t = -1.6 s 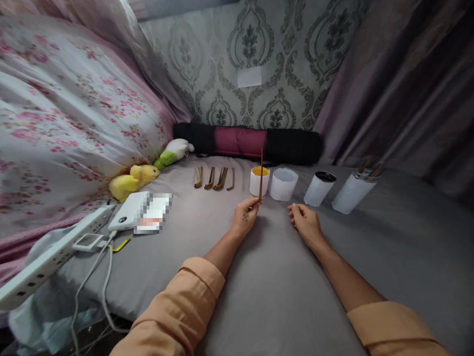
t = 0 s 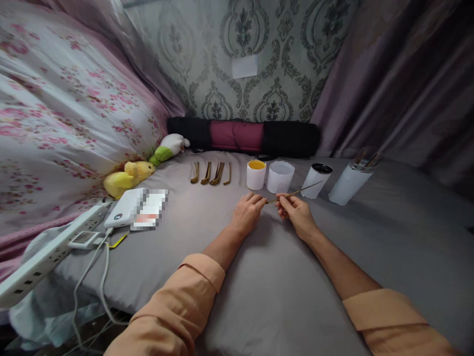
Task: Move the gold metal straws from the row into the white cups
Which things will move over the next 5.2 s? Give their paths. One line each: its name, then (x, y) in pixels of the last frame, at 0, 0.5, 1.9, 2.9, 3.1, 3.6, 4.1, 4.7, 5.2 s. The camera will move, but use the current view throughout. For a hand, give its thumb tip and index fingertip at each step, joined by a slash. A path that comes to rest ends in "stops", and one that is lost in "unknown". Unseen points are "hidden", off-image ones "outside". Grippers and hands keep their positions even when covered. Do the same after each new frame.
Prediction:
gold metal straw: (295, 192) (295, 194) (297, 194) (297, 194) (296, 195) (293, 198) (295, 199) (293, 199) (289, 201)
right hand: (281, 198)/(276, 196) (282, 198)/(277, 197) (286, 197)/(282, 197) (283, 199)/(279, 199) (286, 198)/(281, 198) (303, 191)/(294, 195) (326, 190)/(310, 192) (322, 191)/(314, 193) (322, 191)/(316, 194)

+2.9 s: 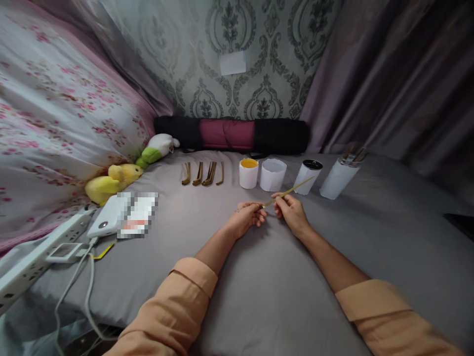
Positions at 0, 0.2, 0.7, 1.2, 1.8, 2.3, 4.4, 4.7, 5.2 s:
gold metal straw: (289, 191) (289, 192) (286, 195) (287, 196) (286, 197) (282, 198) hidden (396, 133) (379, 138)
left hand: (261, 206)/(266, 205) (261, 206)/(264, 206) (261, 205)/(263, 206) (260, 206)/(262, 206) (260, 206)/(262, 206) (261, 206)/(261, 207) (257, 217)/(259, 215) stops
right hand: (276, 197)/(272, 197) (278, 196)/(274, 196) (295, 188)/(286, 192) (317, 186)/(302, 188) (313, 187)/(305, 190) (313, 187)/(307, 191) unknown

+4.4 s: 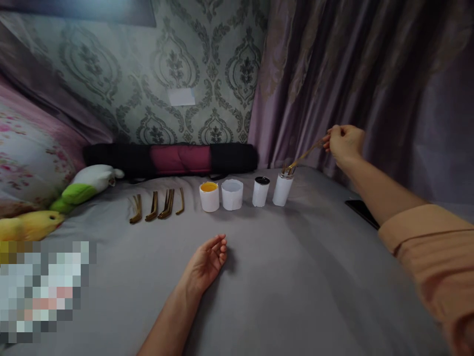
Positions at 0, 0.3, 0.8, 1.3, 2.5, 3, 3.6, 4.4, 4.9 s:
gold metal straw: hidden (305, 154) (297, 158) (292, 163) (288, 168) (289, 169) (289, 169) (291, 167) hidden

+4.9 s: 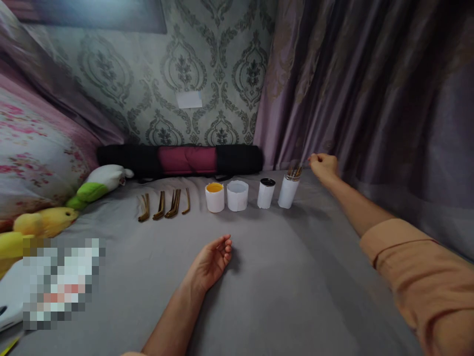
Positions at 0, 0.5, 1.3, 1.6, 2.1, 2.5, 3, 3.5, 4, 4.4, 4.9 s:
left hand: (226, 240)/(229, 236) (226, 239)/(228, 237) (226, 239)/(228, 236) (225, 238)/(227, 236) (225, 238)/(228, 236) (227, 238)/(228, 235) (219, 231)/(220, 230) (199, 219)/(198, 218) (191, 213)/(193, 210) (185, 208)/(187, 206) (186, 206)/(187, 204)
right hand: (313, 156)/(307, 159) (320, 161)/(311, 167) (287, 195)/(284, 199) (263, 205)/(259, 209) (252, 207)/(249, 213) stops

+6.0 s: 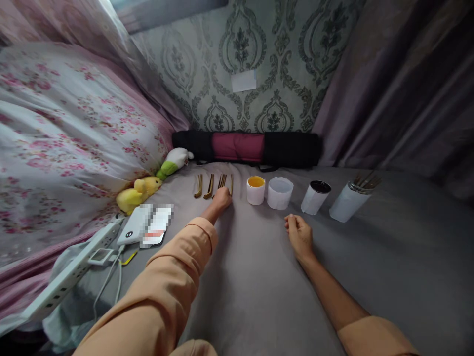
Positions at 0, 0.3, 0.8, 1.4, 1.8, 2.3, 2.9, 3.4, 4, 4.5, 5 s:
gold metal straw: hidden hidden hidden hidden hidden hidden (231, 184) (234, 187) (236, 193) (237, 197) (239, 193)
left hand: (228, 198)/(231, 197) (228, 198)/(231, 196) (228, 197)/(230, 196) (228, 197)/(230, 196) (227, 196)/(230, 196) (229, 195)/(231, 194) (234, 191)/(233, 191) (238, 197)/(238, 197) (241, 204)/(243, 202) (246, 209)/(247, 207) (249, 212)/(250, 208)

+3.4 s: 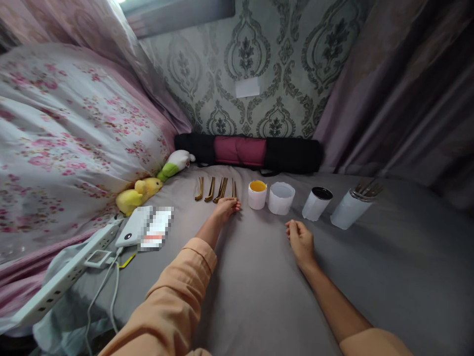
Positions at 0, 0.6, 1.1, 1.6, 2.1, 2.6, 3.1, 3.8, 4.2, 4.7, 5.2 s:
gold metal straw: (236, 191) (238, 197) (239, 201) (241, 198) (250, 194) (267, 195) (284, 213) (291, 216) (292, 217) stops
left hand: (239, 201)/(239, 201) (243, 208)/(244, 206) (247, 214)/(248, 212) (251, 216)/(252, 213) (256, 222)/(259, 217) (260, 226)/(265, 221) (263, 232)/(271, 226) (264, 235)/(271, 230) (265, 235)/(272, 232) (266, 234)/(271, 229) (265, 231)/(268, 229)

